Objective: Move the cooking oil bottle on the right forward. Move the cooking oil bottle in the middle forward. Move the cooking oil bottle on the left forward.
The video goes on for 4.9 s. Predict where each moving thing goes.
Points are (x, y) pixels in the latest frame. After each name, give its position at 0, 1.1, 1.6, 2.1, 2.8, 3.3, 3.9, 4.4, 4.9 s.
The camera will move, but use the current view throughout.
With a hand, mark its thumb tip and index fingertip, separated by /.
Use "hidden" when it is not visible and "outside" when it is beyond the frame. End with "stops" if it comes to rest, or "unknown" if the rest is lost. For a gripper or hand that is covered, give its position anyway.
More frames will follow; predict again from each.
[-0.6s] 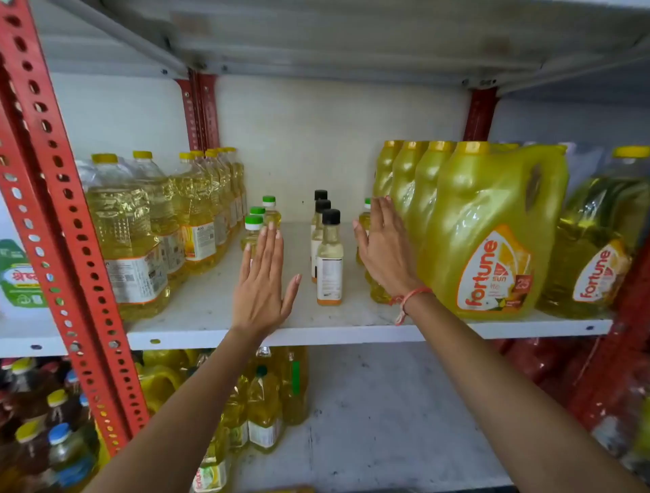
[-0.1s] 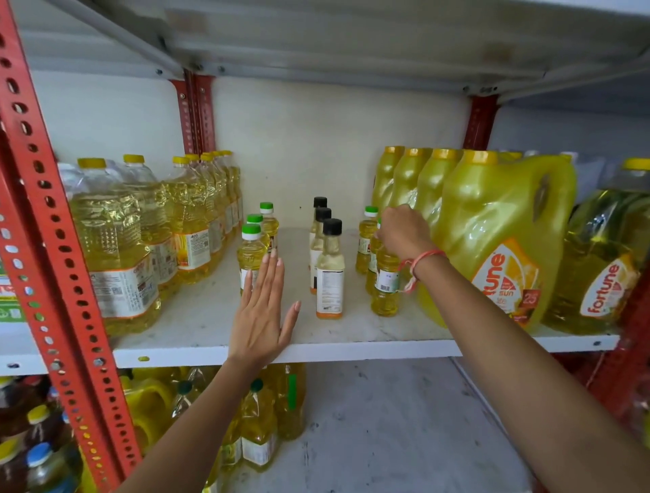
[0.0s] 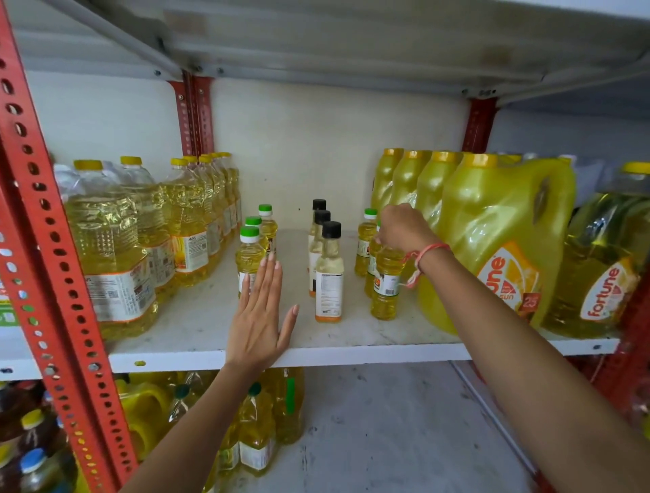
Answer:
small green-capped oil bottle: (387, 282) (389, 293) (400, 304) stops
black-capped square oil bottle: (329, 278) (329, 278) (329, 278) (329, 278) (320, 284) (319, 283) (325, 302) stops
small green-capped oil bottle: (250, 267) (250, 267) (250, 267) (250, 267) (250, 267) (250, 267) (250, 267) (250, 267) (243, 279)
left hand: (296, 299)/(276, 261) (296, 304)/(274, 266) (294, 304)/(273, 269) (291, 307)/(270, 266) (279, 304)/(262, 262) (278, 303)/(260, 262) (278, 304)/(261, 264) (226, 302)/(204, 263) (211, 300)/(185, 260)
right hand: (385, 231)/(387, 227) (387, 269)/(389, 254) (398, 273)/(396, 260) (379, 265)/(394, 249) (321, 247)/(317, 237) (315, 254)/(315, 240) (324, 255)/(324, 247) (294, 256)/(311, 242) (226, 244)/(249, 234)

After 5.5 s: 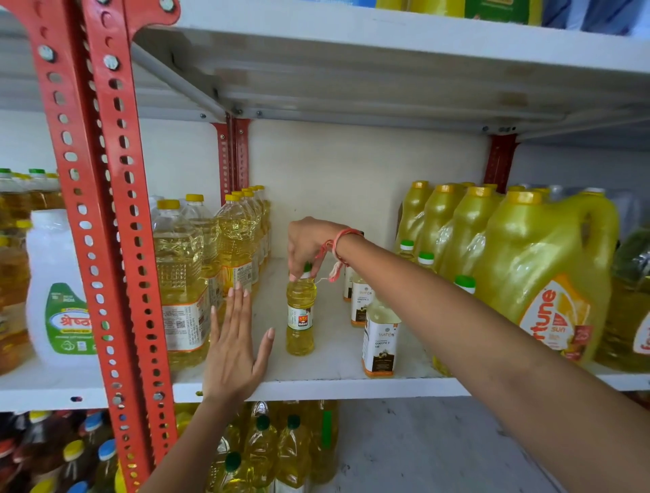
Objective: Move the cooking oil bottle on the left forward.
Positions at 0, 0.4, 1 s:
small green-capped oil bottle: (301, 312) (299, 325) (298, 332)
right hand: (295, 281)/(296, 267) (292, 289)/(295, 278) (287, 296)/(292, 284)

